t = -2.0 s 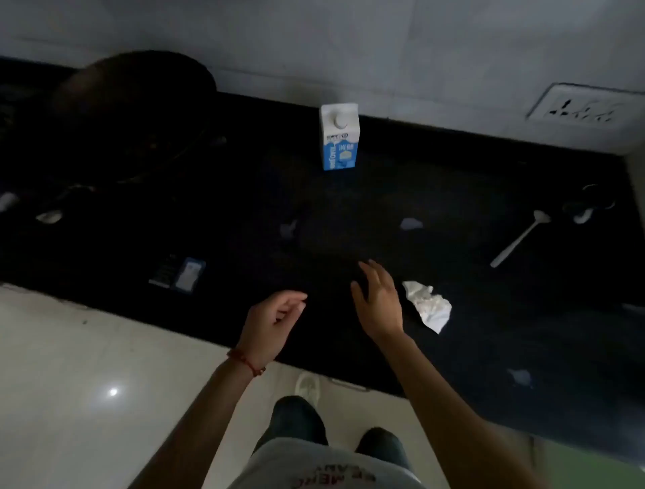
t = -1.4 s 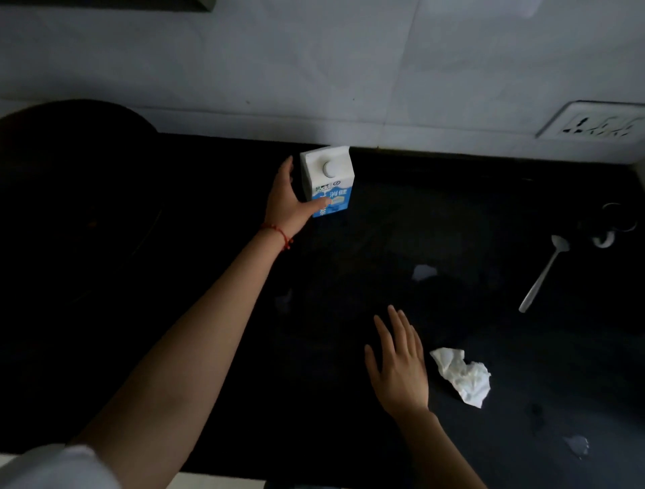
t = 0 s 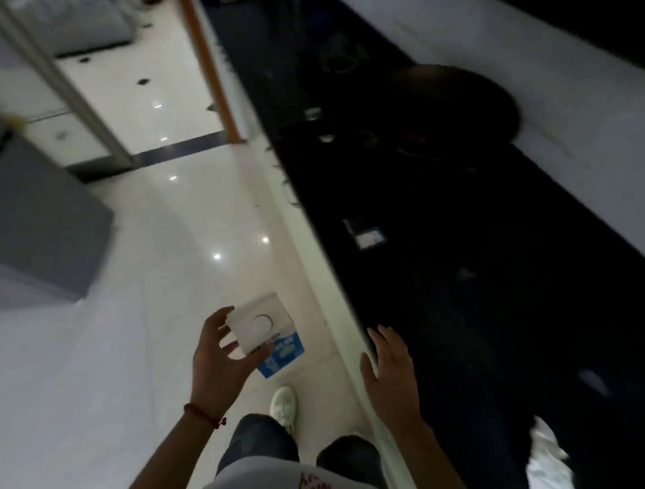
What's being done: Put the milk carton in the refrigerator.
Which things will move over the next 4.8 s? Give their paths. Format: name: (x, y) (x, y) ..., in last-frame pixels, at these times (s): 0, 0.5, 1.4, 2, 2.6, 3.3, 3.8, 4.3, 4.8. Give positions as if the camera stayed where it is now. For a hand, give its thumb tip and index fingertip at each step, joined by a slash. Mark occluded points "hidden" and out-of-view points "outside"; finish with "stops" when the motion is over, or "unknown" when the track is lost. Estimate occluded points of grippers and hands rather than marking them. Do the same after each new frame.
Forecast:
blue and white milk carton: (266, 335) (45, 414) outside outside outside outside outside outside outside
left hand: (271, 350)/(241, 312) (65, 418)/(22, 414) outside outside outside outside outside outside outside
right hand: (363, 351)/(367, 327) (225, 339)/(235, 324) (38, 257)/(50, 253) outside outside outside outside outside outside

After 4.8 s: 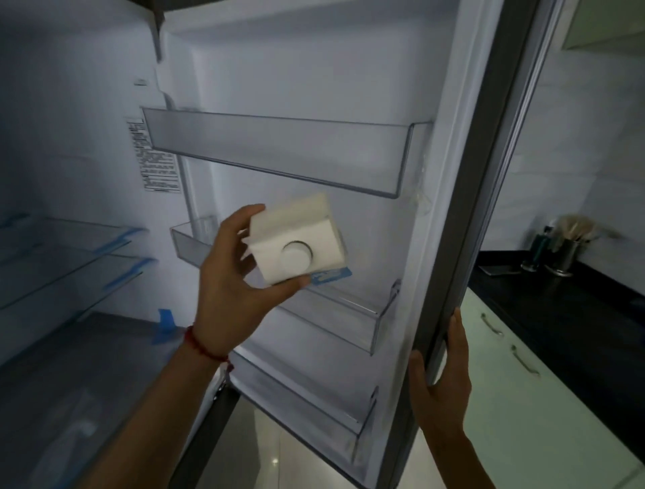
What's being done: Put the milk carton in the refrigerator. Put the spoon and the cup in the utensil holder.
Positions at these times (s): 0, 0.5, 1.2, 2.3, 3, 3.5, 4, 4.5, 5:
blue and white milk carton: (298, 243) (347, 255) (345, 270) (345, 270) hidden hidden hidden hidden hidden
gray upper refrigerator door: (328, 232) (326, 227) (321, 230) (112, 291) outside outside outside hidden hidden
left hand: (316, 279)/(269, 204) (336, 272)/(335, 218) (305, 303)/(300, 279) outside outside outside outside outside outside
right hand: (418, 346)/(461, 309) (416, 333)/(458, 296) (399, 352)/(449, 313) outside/(83, 433) outside outside/(114, 464) outside unknown

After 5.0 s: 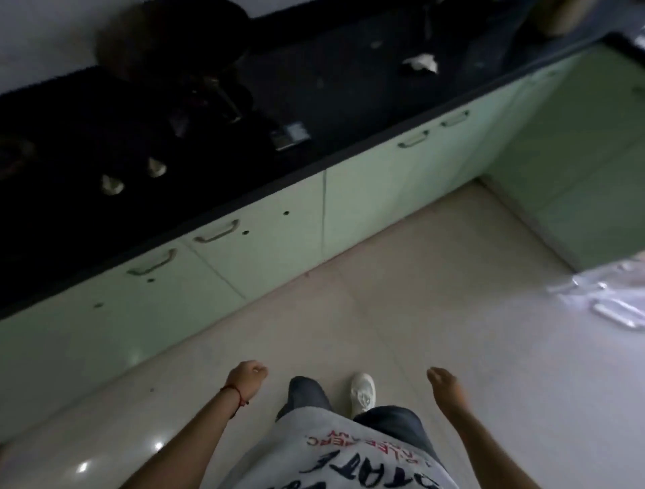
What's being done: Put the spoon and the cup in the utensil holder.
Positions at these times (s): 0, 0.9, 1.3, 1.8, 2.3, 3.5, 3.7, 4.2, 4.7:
long metal spoon: hidden (420, 24) (420, 24) (420, 24) (420, 24) (420, 24) (420, 24) (436, 24) (473, 20)
left hand: (267, 369)/(268, 379) (469, 283)/(473, 290) (491, 225)/(497, 229) (561, 152)/(565, 154) (521, 182)/(518, 190) (469, 126)/(467, 128) (465, 132)/(463, 135) (471, 93)/(475, 83) outside
right hand: (428, 373)/(429, 373) (607, 397)/(591, 398) outside/(632, 301) outside (607, 142)/(599, 150) (458, 9)/(450, 17) (431, 7)/(430, 18) (437, 18)/(436, 24) (474, 13)/(472, 18)

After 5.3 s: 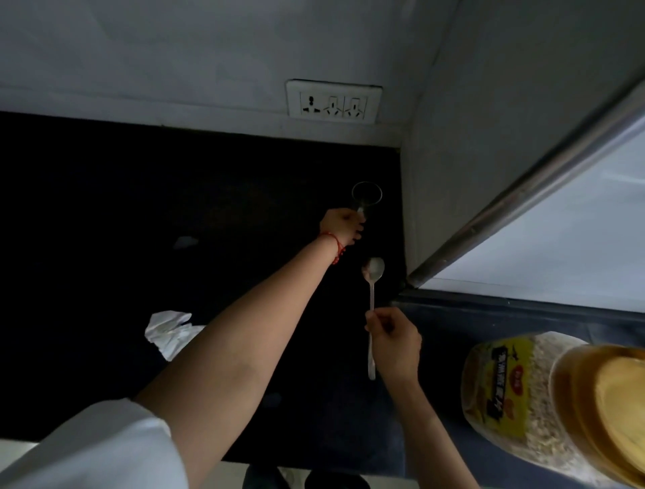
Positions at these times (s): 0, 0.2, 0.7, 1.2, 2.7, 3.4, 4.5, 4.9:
long metal spoon: (372, 317) (373, 316) (257, 342) outside outside outside outside outside
small glass cup with handle: (366, 199) (350, 207) (130, 369) outside hidden hidden outside outside
left hand: (357, 217)/(365, 224) (344, 220)/(350, 233) (122, 405)/(134, 410) outside outside unknown
right hand: (371, 310)/(368, 315) (372, 311)/(369, 314) (254, 339)/(251, 350) outside outside outside outside outside

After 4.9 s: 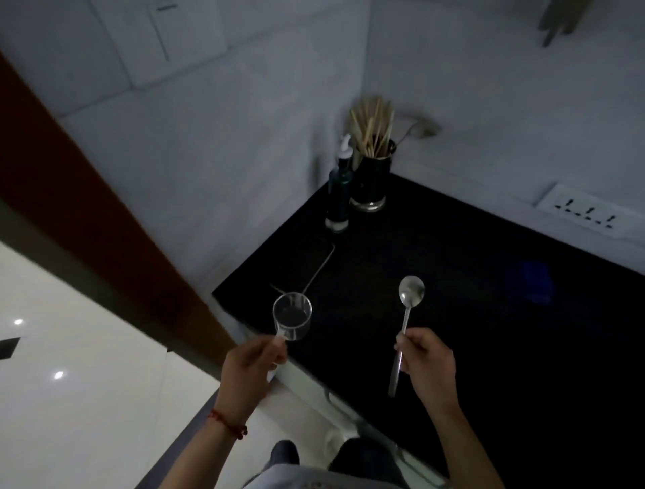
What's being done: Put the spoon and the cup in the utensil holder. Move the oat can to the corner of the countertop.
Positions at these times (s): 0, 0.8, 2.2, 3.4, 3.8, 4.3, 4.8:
long metal spoon: (402, 335) (414, 98) (384, 146) (384, 146) (384, 146) hidden hidden
small glass cup with handle: (292, 317) (323, 233) (394, 209) (416, 200) (416, 200) hidden hidden
left hand: (278, 337)/(287, 352) (309, 250)/(316, 254) (385, 218)/(389, 223) (403, 233)/(403, 235) (424, 296)/(431, 299) outside outside
right hand: (398, 335)/(398, 335) (404, 107)/(403, 106) (426, 247)/(442, 239) (433, 257)/(444, 246) (489, 372)/(504, 372) outside outside

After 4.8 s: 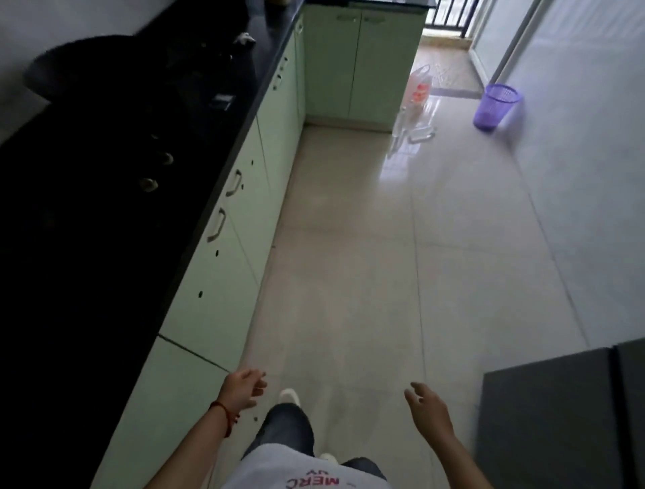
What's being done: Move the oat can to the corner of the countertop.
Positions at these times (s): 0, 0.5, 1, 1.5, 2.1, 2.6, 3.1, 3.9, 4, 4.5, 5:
left hand: (262, 375)/(267, 380) (293, 250)/(297, 253) (348, 155)/(351, 154) (340, 124)/(345, 121) (362, 47)/(365, 44) (348, 47)/(350, 45) (326, 17)/(329, 13) outside outside outside outside
right hand: (406, 391)/(410, 386) (411, 257)/(413, 261) (436, 200)/(435, 208) (424, 114)/(423, 120) (426, 79)/(425, 86) (404, 36)/(401, 42) (361, 12)/(359, 15) outside outside outside outside

